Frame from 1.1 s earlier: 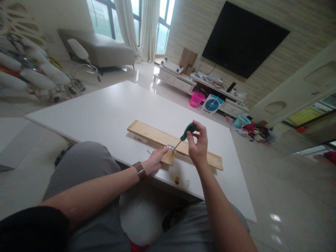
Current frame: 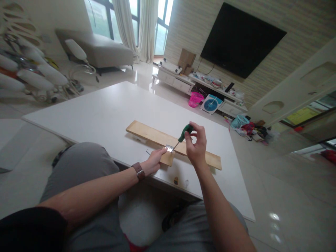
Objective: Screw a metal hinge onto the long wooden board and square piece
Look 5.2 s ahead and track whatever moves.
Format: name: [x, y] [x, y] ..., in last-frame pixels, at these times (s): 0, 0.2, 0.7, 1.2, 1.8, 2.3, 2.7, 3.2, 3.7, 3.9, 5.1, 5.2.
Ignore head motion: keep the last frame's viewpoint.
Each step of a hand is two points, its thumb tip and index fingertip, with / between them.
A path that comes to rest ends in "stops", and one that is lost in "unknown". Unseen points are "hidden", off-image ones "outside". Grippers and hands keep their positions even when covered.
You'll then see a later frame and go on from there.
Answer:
right hand: [188, 133]/[189, 122] [189, 132]/[189, 123] [189, 133]/[189, 123] [188, 133]/[191, 127] [194, 138]/[196, 129] [188, 135]/[192, 127] [191, 135]/[192, 127] [192, 137]/[192, 128] [188, 137]/[192, 131] [189, 137]/[190, 127] [190, 134]/[191, 123] [187, 133]/[190, 126]

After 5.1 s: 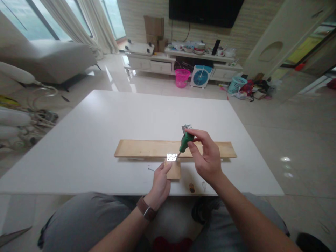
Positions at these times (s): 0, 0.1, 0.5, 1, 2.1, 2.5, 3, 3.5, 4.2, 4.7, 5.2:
green-handled screwdriver: [184, 145] [185, 148] [182, 149] [181, 147] [181, 146] [179, 148] [179, 150] [177, 150] [178, 153] [178, 149] [180, 153]
right hand: [190, 143]/[186, 131] [187, 144]/[187, 135] [184, 147]/[185, 137] [191, 144]/[182, 132] [191, 145]/[182, 130] [189, 146]/[180, 135] [183, 147]/[183, 140] [185, 147]/[181, 137] [182, 150]/[181, 141] [188, 148]/[181, 138] [183, 148]/[180, 141]

